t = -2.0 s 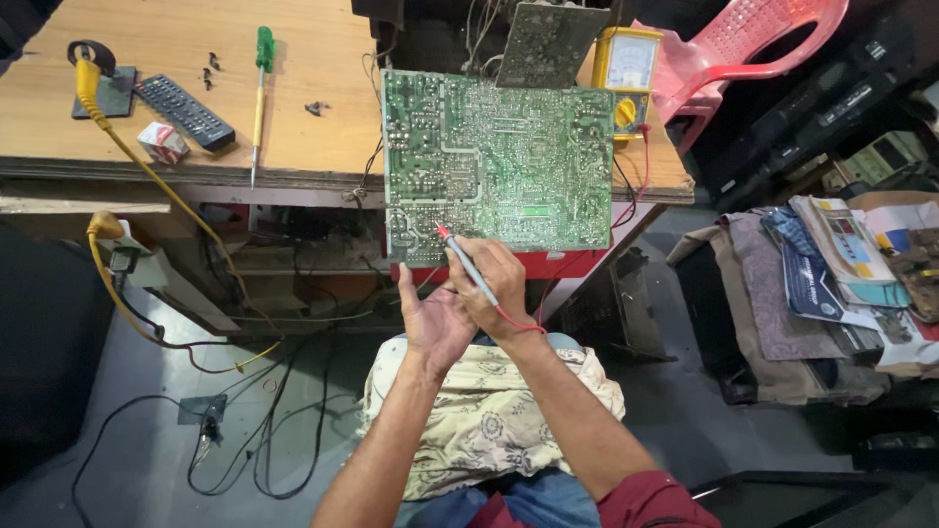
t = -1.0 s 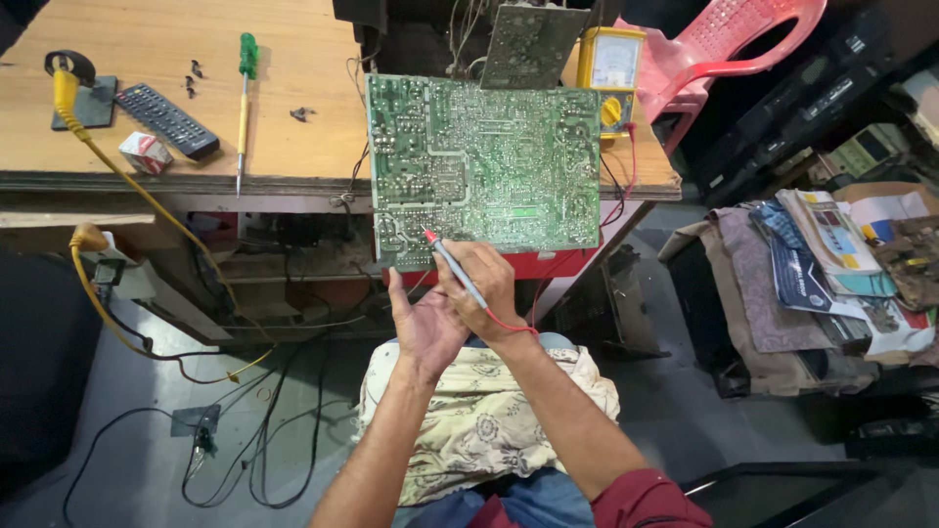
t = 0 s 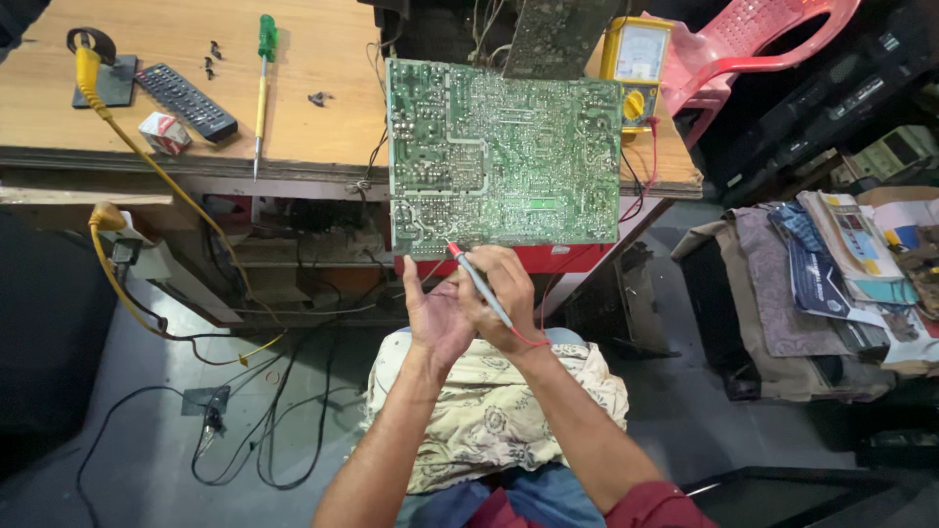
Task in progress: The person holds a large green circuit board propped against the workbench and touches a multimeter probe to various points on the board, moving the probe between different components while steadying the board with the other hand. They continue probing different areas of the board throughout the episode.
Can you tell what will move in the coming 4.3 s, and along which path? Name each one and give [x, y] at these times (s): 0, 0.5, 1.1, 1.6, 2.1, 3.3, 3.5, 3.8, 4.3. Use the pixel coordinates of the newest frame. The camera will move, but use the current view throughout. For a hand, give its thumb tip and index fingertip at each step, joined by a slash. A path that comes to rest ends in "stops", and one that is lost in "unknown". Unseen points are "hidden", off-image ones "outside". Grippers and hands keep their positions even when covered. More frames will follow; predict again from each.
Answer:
grey and red multimeter probe: [480, 285] [489, 284] [493, 279] [494, 272] [496, 263] [497, 252] stops
right hand: [463, 269]/[470, 255] [472, 269]/[479, 253] [478, 265]/[484, 251] [478, 260]/[486, 244] [481, 248]/[486, 234] [479, 238]/[483, 225] stops

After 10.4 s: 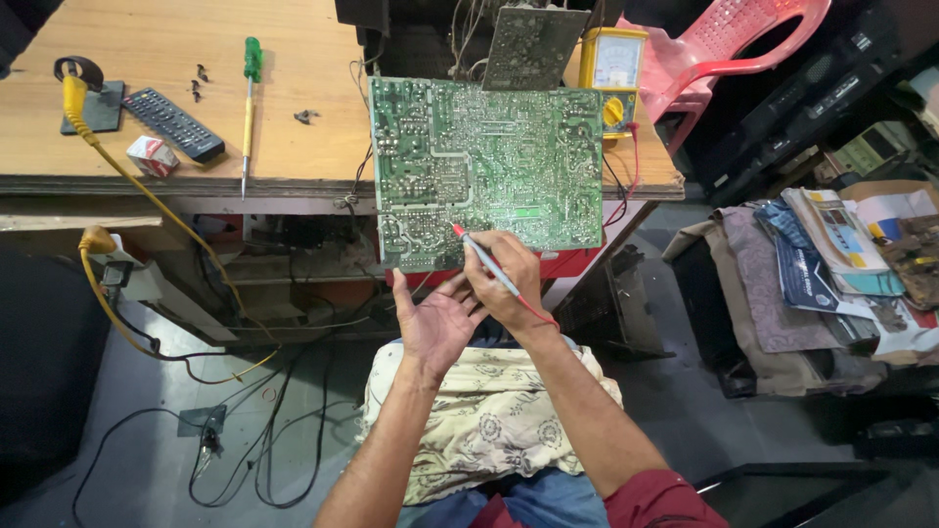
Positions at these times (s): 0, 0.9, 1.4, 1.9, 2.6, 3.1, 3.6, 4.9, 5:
grey and red multimeter probe: [487, 261] hidden hidden hidden [568, 268] [563, 276] [577, 277] [564, 243] [560, 243]
left hand: [389, 272]/[480, 266] [373, 276]/[464, 273] [363, 283]/[453, 279] [362, 282]/[452, 278] [361, 278]/[447, 275] [356, 280]/[444, 277] stops

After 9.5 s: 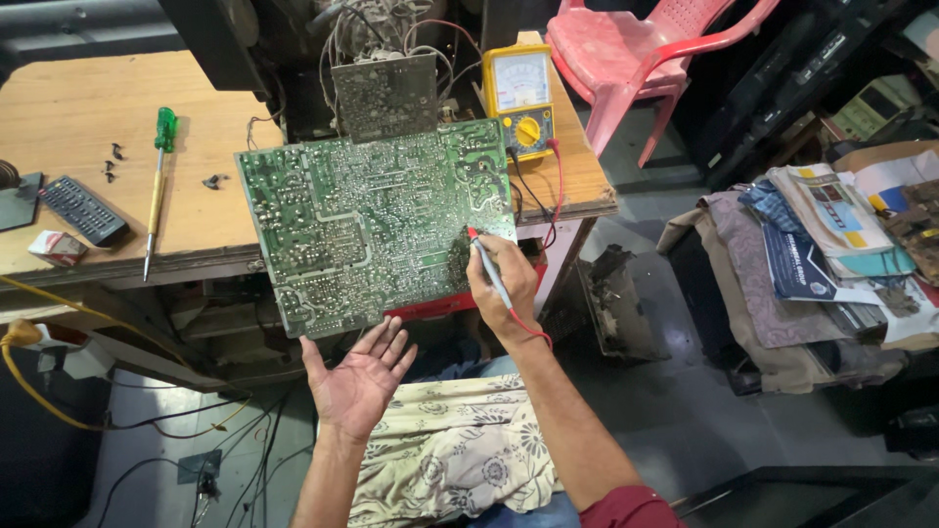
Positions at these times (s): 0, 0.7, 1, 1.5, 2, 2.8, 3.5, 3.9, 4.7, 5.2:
grey and red multimeter probe: [490, 268] [489, 267] [489, 267] [490, 266] [489, 269] [483, 284] [532, 273] [533, 272] [519, 254] [517, 250]
right hand: [473, 250]/[482, 238] [472, 251]/[482, 238] [473, 250]/[483, 237] [474, 249]/[482, 238] [470, 251]/[480, 240] [466, 264]/[474, 254] [516, 253]/[521, 244] [517, 251]/[520, 243] [501, 235]/[509, 223] [499, 234]/[508, 220]

